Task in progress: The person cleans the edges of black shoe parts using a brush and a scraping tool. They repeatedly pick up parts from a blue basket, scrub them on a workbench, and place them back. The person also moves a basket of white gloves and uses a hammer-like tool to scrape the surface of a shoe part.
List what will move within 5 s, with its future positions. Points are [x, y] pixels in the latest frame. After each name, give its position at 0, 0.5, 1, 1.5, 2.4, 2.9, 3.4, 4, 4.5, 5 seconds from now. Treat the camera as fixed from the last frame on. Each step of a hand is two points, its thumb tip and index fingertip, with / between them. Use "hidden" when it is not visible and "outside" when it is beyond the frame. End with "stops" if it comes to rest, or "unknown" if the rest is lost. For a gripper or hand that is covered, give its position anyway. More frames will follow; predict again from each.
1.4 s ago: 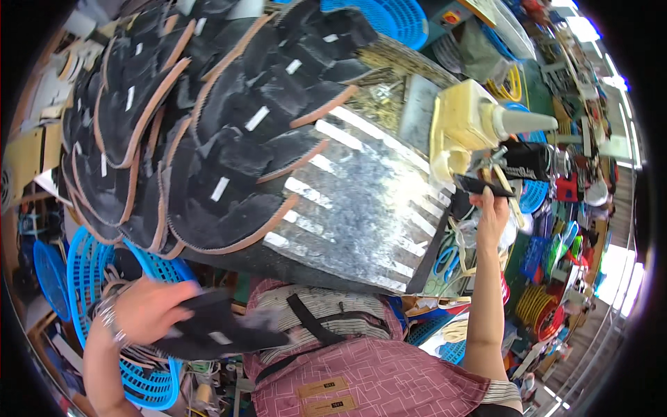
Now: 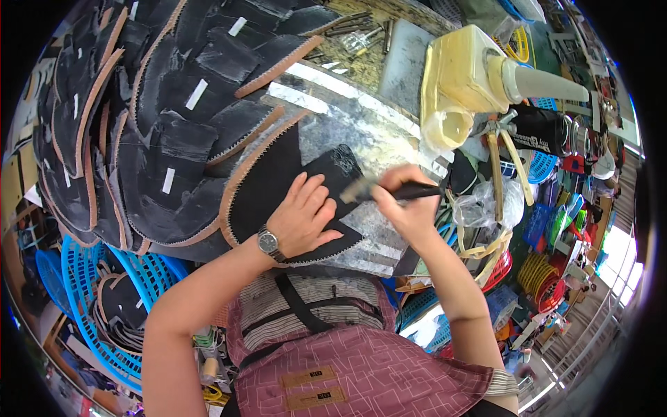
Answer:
black-handled glue brush: [394, 191] [481, 133] [277, 262] [321, 151] [434, 184] [425, 170] [489, 147] [428, 168] [396, 153] [430, 218]
black shoe upper with tan trim: [287, 198] [300, 200] [305, 195] [303, 200] [110, 156] [67, 186] stops
black shoe upper with tan trim: hidden hidden hidden hidden hidden [147, 299] [166, 312] [303, 198] stops
left hand: [335, 237]/[332, 203] [266, 212]/[243, 165] [264, 205]/[242, 158] [239, 189]/[247, 186] [63, 221]/[66, 212] [134, 310]/[130, 319] [131, 329]/[132, 321] [353, 229]/[365, 201] [344, 238]/[358, 207] [341, 245]/[342, 210]
right hand: [365, 192]/[382, 188] [477, 138]/[479, 141] [292, 267]/[292, 244] [308, 175]/[304, 166] [455, 177]/[449, 177] [445, 164]/[437, 163] [497, 147]/[492, 144] [427, 172]/[425, 165] [386, 160]/[394, 160] [417, 212]/[430, 209]

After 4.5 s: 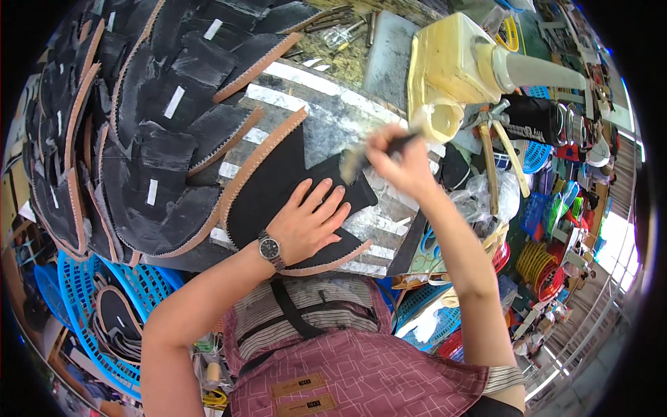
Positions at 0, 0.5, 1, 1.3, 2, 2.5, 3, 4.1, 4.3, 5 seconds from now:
black-handled glue brush: [384, 151] [422, 217] [415, 170] [335, 244] [292, 267] [289, 260] [478, 188] [430, 159] [461, 177] [492, 164]
black shoe upper with tan trim: [292, 198] [292, 198] [305, 200] [309, 197] [306, 198] [317, 193] [172, 214] hidden hidden [21, 145]
left hand: [334, 241]/[346, 208] [331, 249]/[330, 213] [268, 213]/[245, 157] [270, 212]/[247, 161] [244, 190]/[251, 193] [263, 186]/[263, 187] [122, 249]/[127, 230] unknown
right hand: [373, 159]/[382, 158] [408, 212]/[422, 208] [416, 178]/[410, 181] [336, 260]/[337, 237] [309, 265]/[290, 260] [312, 271]/[292, 264] [489, 189]/[482, 188] [432, 180]/[424, 162] [475, 190]/[474, 175] [500, 164]/[494, 170]

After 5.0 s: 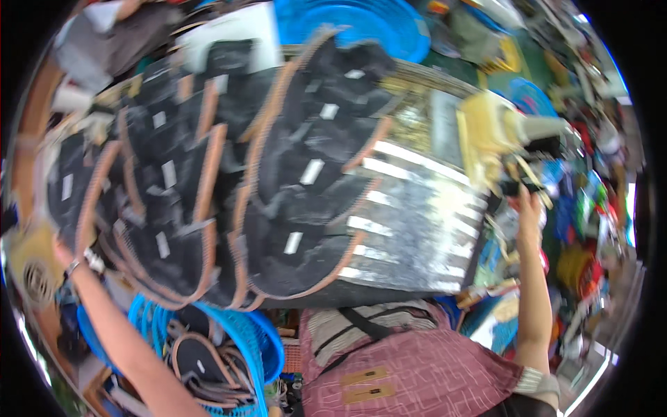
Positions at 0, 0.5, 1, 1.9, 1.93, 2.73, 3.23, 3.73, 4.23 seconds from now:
black-handled glue brush: [516, 189] [512, 166] [520, 147] [510, 169] [513, 171] [416, 192] [465, 217] [448, 209] [501, 163]
black shoe upper with tan trim: [75, 190] hidden hidden [88, 171] stops
black shoe upper with tan trim: [200, 363] [200, 363] [198, 362] [396, 258] [395, 253] [386, 253] [385, 251] [390, 248] [398, 250]
left hand: [59, 234]/[64, 228] [126, 328]/[130, 327] [215, 365]/[206, 382] [383, 260]/[402, 257] [372, 250]/[388, 245] [421, 267]/[429, 240] [421, 267]/[422, 245] [409, 273]/[415, 252] [374, 269]/[351, 239]
right hand: [521, 188]/[518, 193] [519, 170]/[520, 165] [529, 154]/[527, 140] [516, 173]/[511, 171] [516, 173]/[513, 170] [422, 197]/[417, 188] [448, 220]/[458, 219] [442, 211]/[449, 209] [507, 161]/[504, 162]

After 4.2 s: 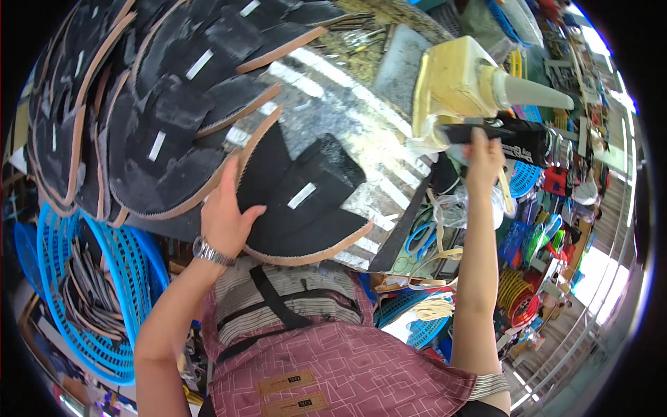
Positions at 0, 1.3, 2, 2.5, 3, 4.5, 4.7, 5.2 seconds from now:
black-handled glue brush: [469, 133] [294, 212] [421, 185] [432, 171] [472, 144] hidden hidden hidden
black shoe upper with tan trim: [299, 195] [298, 193] [313, 205] hidden hidden hidden hidden hidden
yellowish glue pot with spout: [459, 85] [459, 85] [459, 85] [459, 85] [459, 85] [479, 80] [468, 80] [480, 94]
grey board with white stripes: [339, 146] [339, 146] [339, 146] [339, 146] [339, 146] [349, 172] [353, 182] [423, 285]
left hand: [259, 209]/[235, 161] [241, 186]/[246, 192] [264, 214]/[267, 205] unknown
right hand: [478, 134]/[472, 134] [305, 240]/[294, 231] [426, 183]/[423, 178] [424, 195]/[426, 184] [467, 151]/[474, 146] [380, 227]/[384, 222] [379, 224]/[383, 220] [408, 322]/[410, 311]

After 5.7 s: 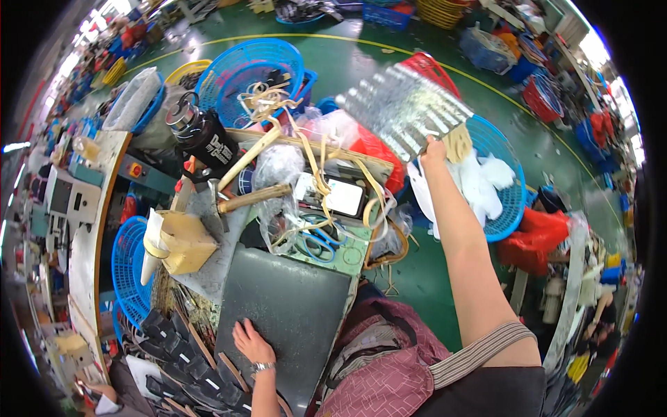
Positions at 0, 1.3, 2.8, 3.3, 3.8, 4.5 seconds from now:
grey board with white stripes: [404, 109] [371, 150] stops
blue basket of white and tan pieces: [474, 177] [474, 177] [493, 185] [491, 208] [501, 203] [481, 211]
stack of small white cut pieces: hidden [502, 175] [502, 175] [502, 175] [494, 239] [473, 226]
left hand: [258, 333]/[247, 321] [322, 312]/[320, 286] [465, 249]/[455, 245] [423, 225]/[417, 217] [486, 242]/[482, 246] [464, 238]/[459, 230]
right hand: [431, 134]/[435, 131] [329, 318]/[319, 307] [508, 226]/[505, 223] [513, 248]/[509, 249] stops

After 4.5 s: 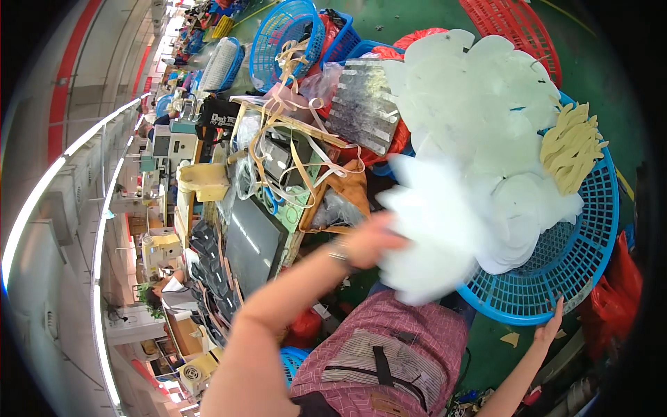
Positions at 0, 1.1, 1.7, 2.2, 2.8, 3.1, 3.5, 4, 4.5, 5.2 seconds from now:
stack of small white cut pieces: [432, 229] [234, 142] stops
stack of rounded white cut pieces: hidden [502, 223] [514, 242] [326, 192] [241, 215] [245, 173] [247, 152] hidden hidden hidden
stack of rounded white cut pieces: [490, 251] [490, 251] [490, 251] [502, 249] [432, 213] [250, 153] [250, 146] hidden hidden hidden
bunch of pointed white cut pieces: hidden [565, 204] [565, 204] [565, 204] [565, 204] [565, 204] [565, 204] [566, 206] [548, 233] [545, 261]
left hand: [400, 240]/[410, 226] [449, 236]/[464, 220] [479, 226]/[490, 223] [318, 191]/[314, 144] [208, 215]/[217, 202] [220, 177]/[224, 173] [221, 150]/[211, 140] [435, 224]/[444, 194] [507, 223]/[521, 191] [507, 191]/[521, 205]
right hand: [563, 299]/[559, 292] [530, 233]/[540, 235] [529, 250]/[531, 246] [529, 243]/[544, 242] [441, 235]/[456, 216] [231, 141]/[237, 133] [520, 222]/[526, 220] [560, 211]/[561, 215] [540, 251]/[539, 254] [532, 303]/[532, 298]

